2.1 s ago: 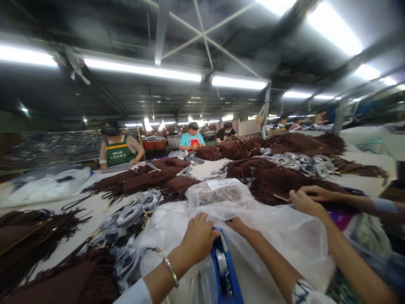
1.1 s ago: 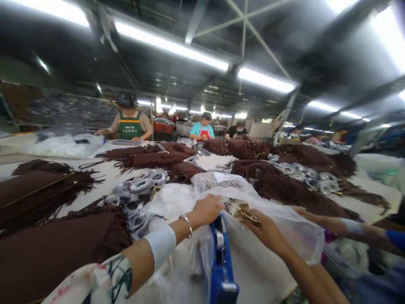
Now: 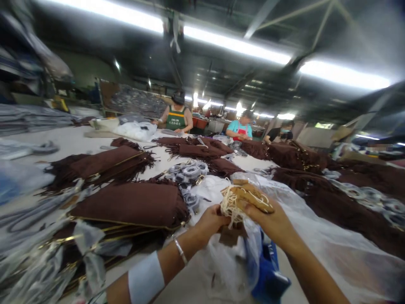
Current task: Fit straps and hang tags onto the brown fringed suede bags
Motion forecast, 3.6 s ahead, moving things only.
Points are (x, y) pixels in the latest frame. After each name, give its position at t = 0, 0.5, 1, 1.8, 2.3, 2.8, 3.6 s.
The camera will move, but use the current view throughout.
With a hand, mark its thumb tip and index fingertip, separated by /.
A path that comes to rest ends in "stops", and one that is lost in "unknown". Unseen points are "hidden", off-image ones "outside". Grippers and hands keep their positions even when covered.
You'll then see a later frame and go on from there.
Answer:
bundle of kraft hang tags with strings: (244, 203) (191, 249) (186, 247) (188, 246) (192, 252) (190, 254) (196, 256)
left hand: (234, 222)/(237, 215) (190, 261)/(190, 238) (181, 277)/(185, 240) (188, 274)/(190, 243) (186, 274)/(191, 246) (197, 271)/(198, 245) (189, 262)/(195, 234)
right hand: (242, 202)/(238, 192) (195, 234)/(196, 224) (192, 269)/(185, 237) (198, 276)/(192, 247) (210, 267)/(202, 256) unknown

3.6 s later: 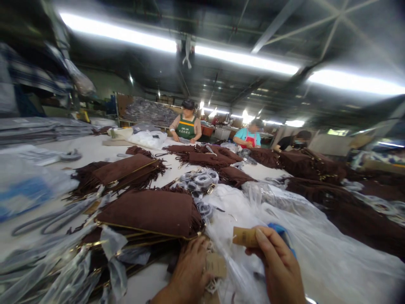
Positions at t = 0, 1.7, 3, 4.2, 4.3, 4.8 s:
brown fringed suede bag with wrist strap: (150, 212) (123, 207) (109, 213) (103, 209) (101, 210) (107, 211)
left hand: (208, 277)/(212, 246) (85, 219)/(98, 215) (42, 280)/(44, 281) (29, 281)/(47, 274) (32, 277)/(50, 271) (29, 275)/(46, 272)

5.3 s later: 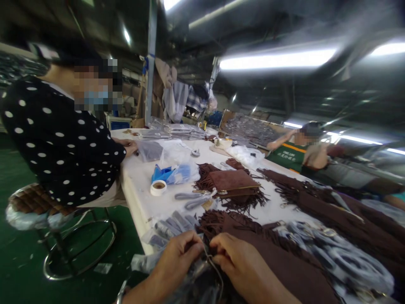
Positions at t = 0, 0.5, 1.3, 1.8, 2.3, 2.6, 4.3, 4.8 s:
single kraft hang tag: hidden hidden outside outside outside (220, 291) hidden hidden
brown fringed suede bag with wrist strap: (266, 256) (269, 264) (271, 271) (273, 272) (274, 270) (284, 282) (248, 253) (248, 253)
left hand: (201, 246)/(201, 254) (203, 240)/(203, 246) (206, 252)/(205, 254) (207, 252)/(204, 253) (206, 251)/(202, 255) (206, 257)/(203, 260) unknown
right hand: (218, 255)/(211, 255) (212, 252)/(209, 256) (213, 247)/(210, 251) (213, 246)/(210, 254) (213, 250)/(210, 256) (218, 248)/(211, 248) unknown

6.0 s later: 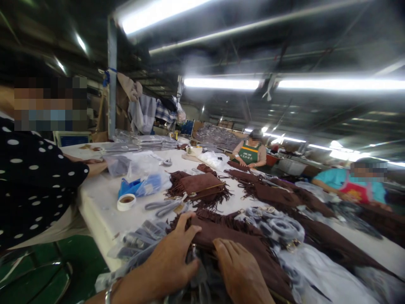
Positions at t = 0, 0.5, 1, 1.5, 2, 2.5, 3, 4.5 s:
single kraft hang tag: (177, 214) (197, 192) (181, 207) hidden hidden hidden hidden hidden
brown fringed suede bag with wrist strap: (228, 241) (221, 188) (207, 183) (203, 187) (203, 187) (203, 187) (203, 187) (205, 183)
brown fringed suede bag with wrist strap: hidden (225, 233) (225, 233) (225, 233) (227, 234) (226, 239) (221, 243) hidden
left hand: (193, 260)/(204, 231) (203, 163)/(199, 162) (193, 189)/(195, 188) (192, 206)/(196, 200) (188, 229)/(187, 234) (181, 239)/(185, 241) (178, 258)/(169, 267) (197, 193)/(198, 191)
right hand: (224, 253)/(213, 246) (254, 235)/(254, 216) (238, 266)/(237, 252) (233, 258)/(230, 247) (236, 255)/(231, 252) (247, 273)/(237, 259) (246, 275)/(235, 262) unknown

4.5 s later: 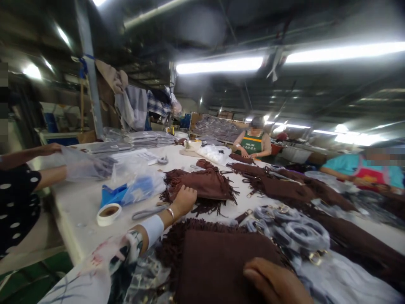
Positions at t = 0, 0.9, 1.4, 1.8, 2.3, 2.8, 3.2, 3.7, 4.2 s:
brown fringed suede bag with wrist strap: hidden (229, 270) (241, 284) (242, 291) outside (235, 297) (229, 291) (234, 287) (239, 274)
left hand: (193, 196)/(195, 194) outside/(198, 290) outside/(191, 292) outside outside outside outside outside outside

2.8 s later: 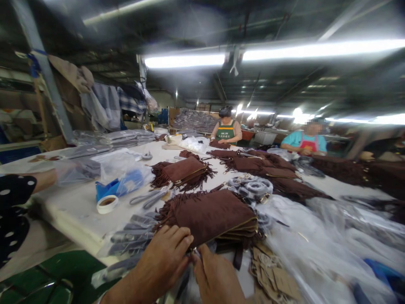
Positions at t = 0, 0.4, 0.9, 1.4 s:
brown fringed suede bag with wrist strap: (209, 216) (206, 216) (209, 215) (212, 208)
left hand: (186, 252)/(195, 241) (184, 247)/(189, 244) (202, 249)/(205, 222) (204, 223)/(201, 220)
right hand: (197, 256)/(193, 257) (222, 241)/(219, 243) (245, 231)/(247, 224) (233, 211)/(228, 212)

